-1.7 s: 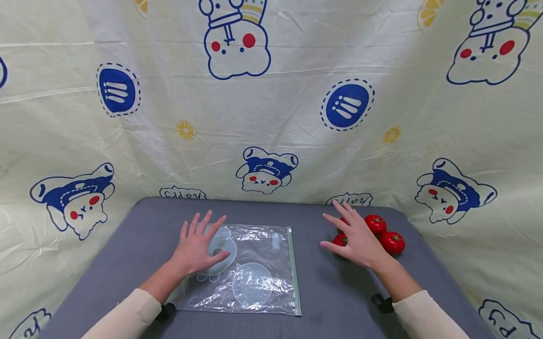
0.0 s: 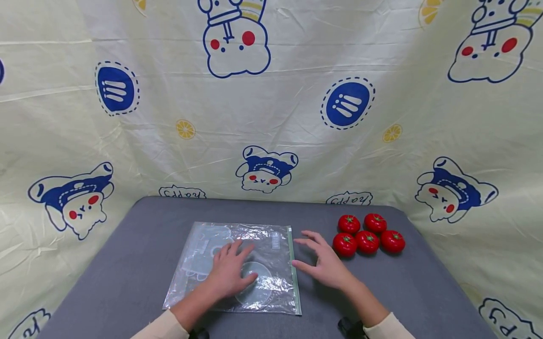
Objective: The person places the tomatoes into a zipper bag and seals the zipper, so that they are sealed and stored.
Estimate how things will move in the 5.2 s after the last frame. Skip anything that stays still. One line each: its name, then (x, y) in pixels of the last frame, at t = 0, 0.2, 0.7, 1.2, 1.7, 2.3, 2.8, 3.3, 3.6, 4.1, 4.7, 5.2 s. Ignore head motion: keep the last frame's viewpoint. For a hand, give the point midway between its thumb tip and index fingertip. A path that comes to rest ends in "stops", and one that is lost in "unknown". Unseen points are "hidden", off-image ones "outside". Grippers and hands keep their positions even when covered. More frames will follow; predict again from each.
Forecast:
left hand: (265, 256) (268, 259) (275, 265) (275, 268) (273, 268) (272, 268) (270, 267) (270, 268) (269, 267) (268, 268) (274, 268) (276, 261)
right hand: (302, 250) (301, 250) (301, 250) (301, 250) (301, 249) (303, 250) (300, 258) stops

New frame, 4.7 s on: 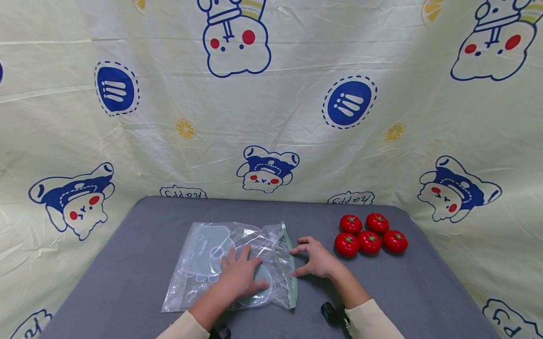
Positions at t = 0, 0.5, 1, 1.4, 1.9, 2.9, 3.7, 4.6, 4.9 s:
left hand: (276, 269) (278, 261) (283, 262) (280, 254) (282, 261) (285, 265) stops

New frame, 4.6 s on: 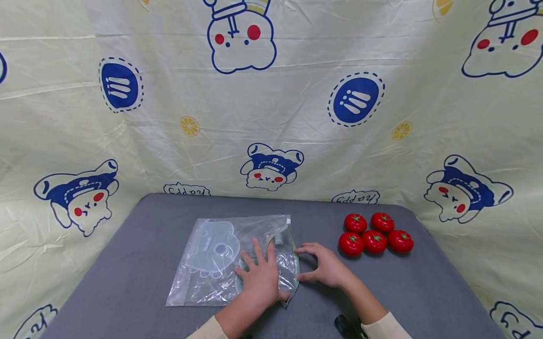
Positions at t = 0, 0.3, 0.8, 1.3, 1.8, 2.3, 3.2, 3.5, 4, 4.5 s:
right hand: (305, 261) (307, 263) (321, 262) (343, 256) (373, 245) (392, 237) (412, 233) stops

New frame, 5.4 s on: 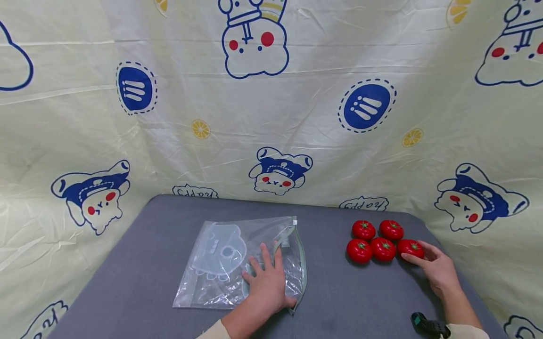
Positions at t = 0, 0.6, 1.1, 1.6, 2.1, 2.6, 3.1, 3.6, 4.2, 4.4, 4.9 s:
red tomato: (411, 250) (414, 253) (414, 254) (411, 257) (406, 260) (398, 264) (378, 264) (363, 265) (347, 262) (342, 262) (329, 260)
right hand: (418, 243) (422, 244) (422, 245) (418, 247) (412, 251) (404, 255) (385, 257) (371, 257) (356, 255) (351, 255) (339, 254)

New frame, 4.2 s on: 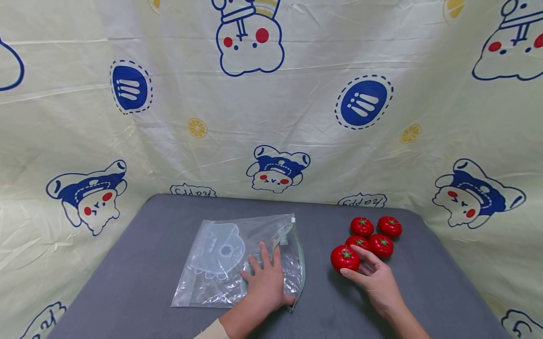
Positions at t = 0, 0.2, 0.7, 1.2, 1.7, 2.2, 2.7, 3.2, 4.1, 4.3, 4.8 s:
red tomato: (345, 259) (340, 259) (328, 258) (315, 256) (305, 253) (296, 250) (292, 246) (289, 247) (281, 242) stops
right hand: (354, 252) (349, 252) (338, 252) (326, 252) (316, 249) (308, 246) (304, 244) (301, 244) (298, 244) stops

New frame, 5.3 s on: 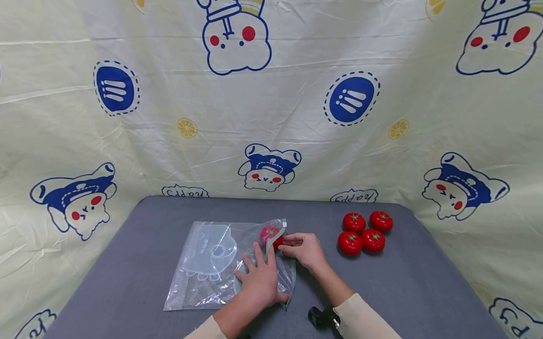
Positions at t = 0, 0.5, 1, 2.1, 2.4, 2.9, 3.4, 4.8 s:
right hand: (290, 242) (295, 240) (308, 238) (364, 229) (376, 228) (383, 228) (378, 232) (381, 236)

